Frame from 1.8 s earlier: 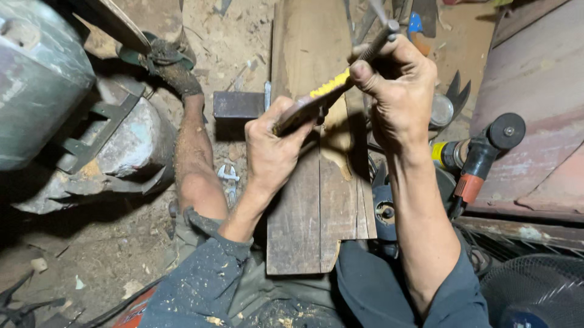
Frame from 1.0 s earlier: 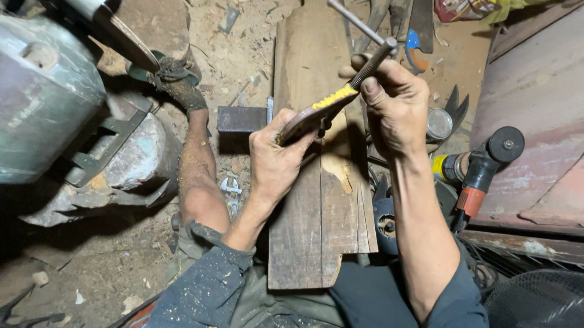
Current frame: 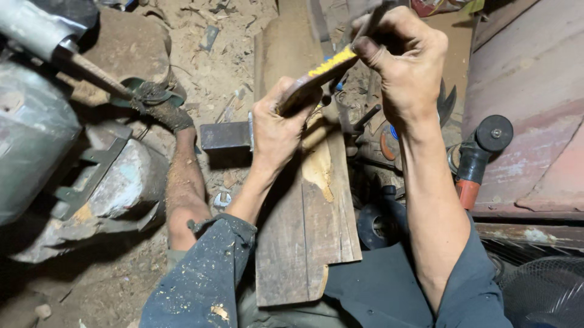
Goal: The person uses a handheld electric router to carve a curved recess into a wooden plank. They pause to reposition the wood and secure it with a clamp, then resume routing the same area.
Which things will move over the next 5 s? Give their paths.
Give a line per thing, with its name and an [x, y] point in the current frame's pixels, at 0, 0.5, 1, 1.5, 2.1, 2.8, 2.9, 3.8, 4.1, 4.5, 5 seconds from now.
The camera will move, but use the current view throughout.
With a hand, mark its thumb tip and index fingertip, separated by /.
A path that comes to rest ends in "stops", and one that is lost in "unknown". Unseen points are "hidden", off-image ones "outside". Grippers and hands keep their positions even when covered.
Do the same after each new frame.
yellow metal C-clamp: [330, 67] [360, 20] [390, 53] [348, 55] [336, 40] [380, 58] [382, 59] [341, 44] [344, 43] [340, 42] [333, 47]
wooden plank with carved recess: [303, 164] [303, 164] [303, 164] [295, 121] [294, 124] [290, 105] [284, 91] [301, 113] stops
left hand: [314, 100]/[310, 93] [342, 65]/[342, 54] [379, 94]/[370, 65] [338, 133]/[344, 103] [347, 121]/[352, 106] [328, 87]/[325, 84] [321, 88]/[317, 86] [331, 38]/[340, 15] [336, 37]/[331, 20] [328, 40]/[330, 26] [325, 41]/[316, 32]
right hand: [351, 40]/[363, 30] [390, 18]/[384, 10] [383, 39]/[382, 34] [354, 49]/[350, 38] [351, 46]/[332, 36] [384, 53]/[385, 46] [389, 53]/[391, 43] [348, 48]/[343, 36] [342, 45]/[340, 30] [340, 48]/[338, 32] [329, 51]/[330, 35]

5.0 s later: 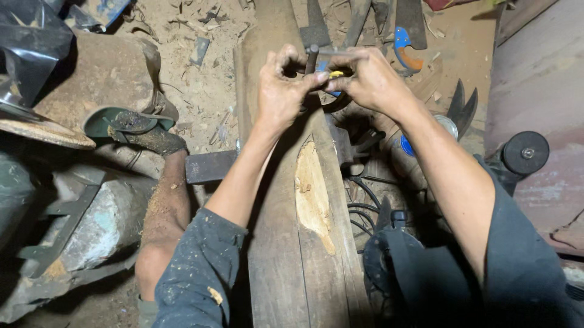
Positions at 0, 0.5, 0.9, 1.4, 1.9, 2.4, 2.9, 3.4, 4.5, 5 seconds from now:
yellow metal C-clamp: [332, 80] [330, 69] [314, 76] [328, 77] [341, 63] [344, 78] [348, 54] [338, 50] [285, 47] [282, 77]
wooden plank with carved recess: [294, 173] [294, 173] [294, 173] [298, 194] [299, 200] [293, 215] [294, 206] [296, 189] [308, 193] [286, 186]
left hand: [322, 74]/[311, 63] [324, 81]/[320, 55] [302, 81]/[294, 64] [316, 88]/[308, 72] [328, 59]/[319, 48] [332, 93]/[336, 78] [329, 70]/[335, 54] [321, 62]/[324, 45] [277, 66]/[273, 55] [302, 80]/[297, 65]
right hand: [328, 85]/[328, 64] [329, 88]/[332, 50] [317, 157]/[357, 128] [323, 224]/[345, 193] [331, 222]/[351, 190] [325, 234]/[343, 202] [322, 232]/[346, 200] [316, 226]/[339, 196] [321, 180]/[347, 160] [269, 50]/[284, 46]

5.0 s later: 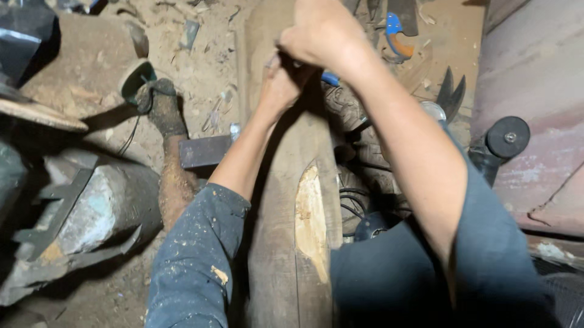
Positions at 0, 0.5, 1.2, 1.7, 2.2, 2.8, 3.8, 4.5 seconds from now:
yellow metal C-clamp: [294, 62] [324, 62] [326, 66] [331, 69] [341, 71] [332, 62] [353, 66] [326, 61]
wooden plank with carved recess: [292, 173] [292, 173] [292, 173] [292, 173] [292, 173] [292, 173] [292, 173] [301, 156]
left hand: [313, 66]/[308, 50] [321, 74]/[321, 70] [324, 93]/[322, 82] [329, 84]/[325, 88] [332, 74]/[327, 62] [323, 64]/[310, 49] [343, 81]/[336, 57] [282, 176]/[245, 159]
right hand: [285, 33]/[299, 30] [312, 34]/[338, 20] [304, 72]/[341, 56] [353, 63]/[362, 9] [355, 73]/[363, 33] [349, 69]/[357, 40] [361, 73]/[365, 43] [348, 56]/[350, 20]

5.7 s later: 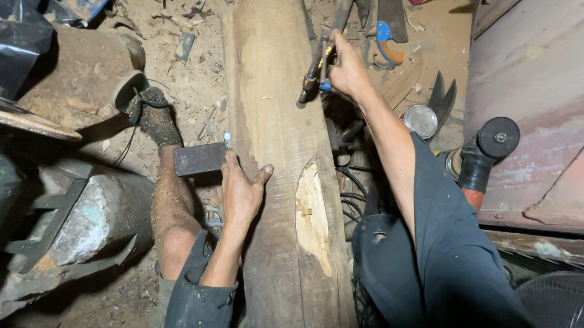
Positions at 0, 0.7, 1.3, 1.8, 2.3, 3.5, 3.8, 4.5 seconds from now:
yellow metal C-clamp: [320, 66] [321, 69] [311, 65] [317, 62] [334, 70] [339, 52] [332, 56] hidden
wooden plank with carved recess: [283, 159] [285, 150] [285, 148] [283, 147] [298, 148] [288, 149] stops
left hand: [270, 170]/[228, 150] [280, 167]/[248, 144] [277, 165]/[245, 145] [275, 166]/[245, 148] [285, 171]/[261, 150] [327, 58]/[334, 34] [350, 34]/[339, 37] [341, 66]/[336, 49]
right hand: [330, 68]/[332, 39] [319, 54]/[316, 32] [325, 56]/[321, 27] [332, 56]/[333, 31] [356, 46]/[338, 53] [336, 52]/[349, 31] [325, 57]/[343, 36] [324, 70]/[347, 42]

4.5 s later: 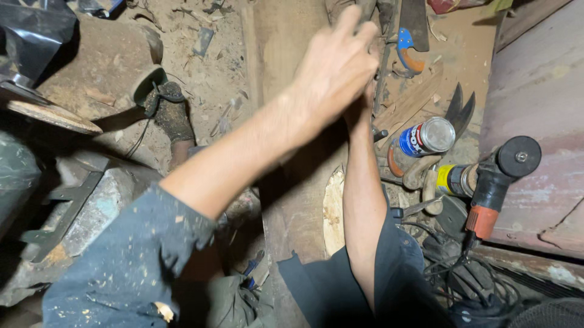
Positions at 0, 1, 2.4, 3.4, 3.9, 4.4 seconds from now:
yellow metal C-clamp: hidden [356, 62] [354, 74] [330, 90] [375, 108] [342, 101]
left hand: [364, 74]/[360, 56] [308, 17]/[327, 29] [323, 81]/[320, 56] [411, 60]/[399, 48] [377, 117]/[385, 101] [330, 117]/[339, 67]
right hand: [340, 73]/[366, 47] [344, 66]/[380, 35] [356, 84]/[389, 58] [345, 87]/[367, 65] [360, 100]/[377, 68] [356, 99]/[354, 60]

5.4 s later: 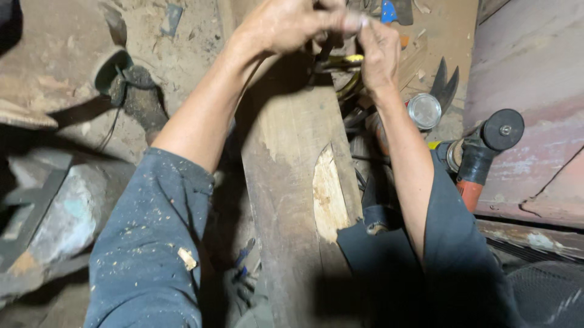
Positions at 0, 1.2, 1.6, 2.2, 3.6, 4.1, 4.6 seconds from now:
electric router with round black base: hidden [378, 225] [378, 225] [378, 225] [415, 253] outside outside
right hand: [367, 17]/[354, 33] [382, 37]/[367, 33] unknown

